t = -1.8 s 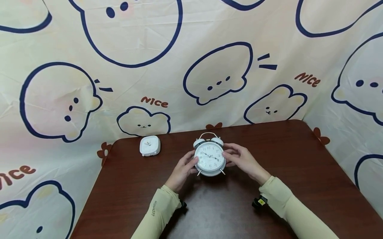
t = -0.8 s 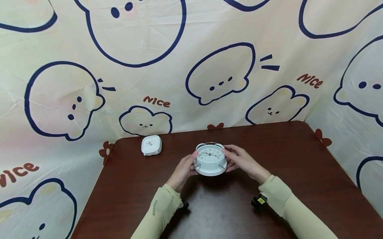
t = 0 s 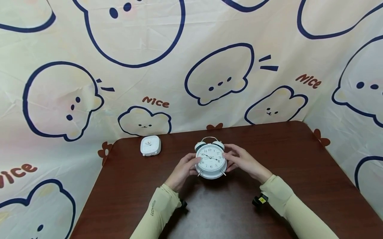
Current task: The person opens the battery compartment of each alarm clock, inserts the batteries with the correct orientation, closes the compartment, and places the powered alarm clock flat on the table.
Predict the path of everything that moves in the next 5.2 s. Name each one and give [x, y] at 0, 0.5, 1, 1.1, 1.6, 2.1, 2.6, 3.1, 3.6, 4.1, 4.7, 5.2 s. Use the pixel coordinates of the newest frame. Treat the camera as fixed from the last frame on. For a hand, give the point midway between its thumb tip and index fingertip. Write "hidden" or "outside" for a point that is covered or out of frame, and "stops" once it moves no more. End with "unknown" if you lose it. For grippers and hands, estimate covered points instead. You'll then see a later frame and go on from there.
left hand: [197, 157] [198, 158] [198, 159] [198, 159] [198, 159] [198, 159] [197, 159] [200, 159] [208, 162] [204, 161] stops
right hand: [219, 150] [219, 150] [218, 153] [217, 153] [216, 154] [218, 152] [218, 153] [220, 149] [215, 150] [212, 152] [212, 161] [213, 159]

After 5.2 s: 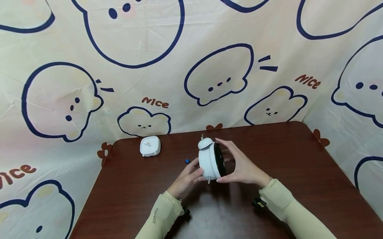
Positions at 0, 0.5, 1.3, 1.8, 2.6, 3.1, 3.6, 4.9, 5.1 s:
left hand: [202, 160] [198, 157] [195, 162] [195, 162] [196, 162] [195, 164] [198, 159] stops
right hand: [212, 159] [211, 156] [212, 162] [214, 160] [214, 161] [213, 161] [216, 159] [211, 171] [211, 170]

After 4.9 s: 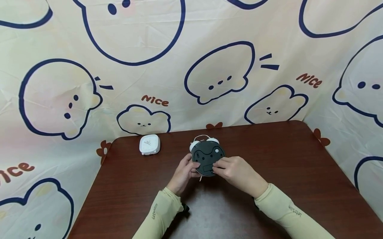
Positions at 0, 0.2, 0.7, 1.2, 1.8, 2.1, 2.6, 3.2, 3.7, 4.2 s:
black battery cover: [209, 168] [208, 167] [207, 166] [207, 165] [208, 165] [209, 163] [214, 155] [218, 153] [220, 152] [224, 152]
right hand: [211, 170] [211, 169] [208, 168] [207, 166] [207, 165] [208, 164] [213, 157] [217, 156] [219, 154] [222, 154]

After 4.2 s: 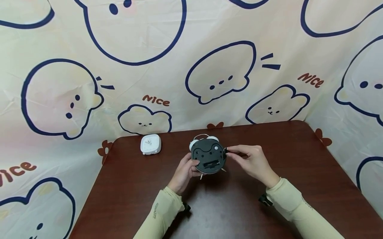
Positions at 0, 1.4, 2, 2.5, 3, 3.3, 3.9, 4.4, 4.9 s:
white twin-bell alarm clock: [208, 155] [206, 155] [205, 156] [205, 156] [203, 155] [203, 155] [202, 155] [196, 153] [178, 150]
black battery cover: [225, 151] [236, 145] [242, 148] [246, 159] [248, 162] [248, 162] [248, 162] hidden hidden
left hand: [196, 157] [194, 157] [193, 157] [193, 157] [192, 157] [192, 157] [190, 157] [185, 156] [168, 152]
right hand: [223, 153] [236, 146] [240, 150] [243, 157] [246, 161] [246, 161] [246, 160] [234, 153] [206, 150]

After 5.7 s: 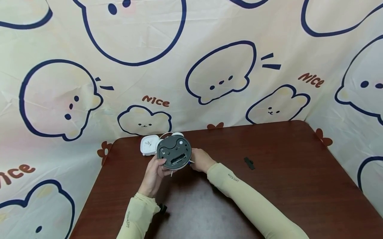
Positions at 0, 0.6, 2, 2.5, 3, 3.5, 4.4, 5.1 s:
white twin-bell alarm clock: [174, 152] [173, 153] [195, 159] [194, 159] stops
blue and black battery: [191, 161] [202, 149] [214, 154] [216, 149] [219, 150] [222, 152] [218, 156] [218, 157]
left hand: [164, 154] [163, 156] [184, 161] stops
right hand: [185, 162] [196, 151] [210, 155] [213, 147] [215, 143] [217, 147] [212, 156] [210, 158]

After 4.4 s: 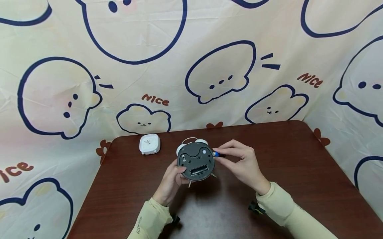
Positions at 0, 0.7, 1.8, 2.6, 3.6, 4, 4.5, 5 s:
blue and black battery: [218, 155] [217, 156] [222, 146] [214, 157] [202, 167] [201, 168] [203, 168] [206, 169]
right hand: [212, 155] [210, 157] [216, 146] [208, 156] [196, 168] [195, 170] [194, 172] [199, 156]

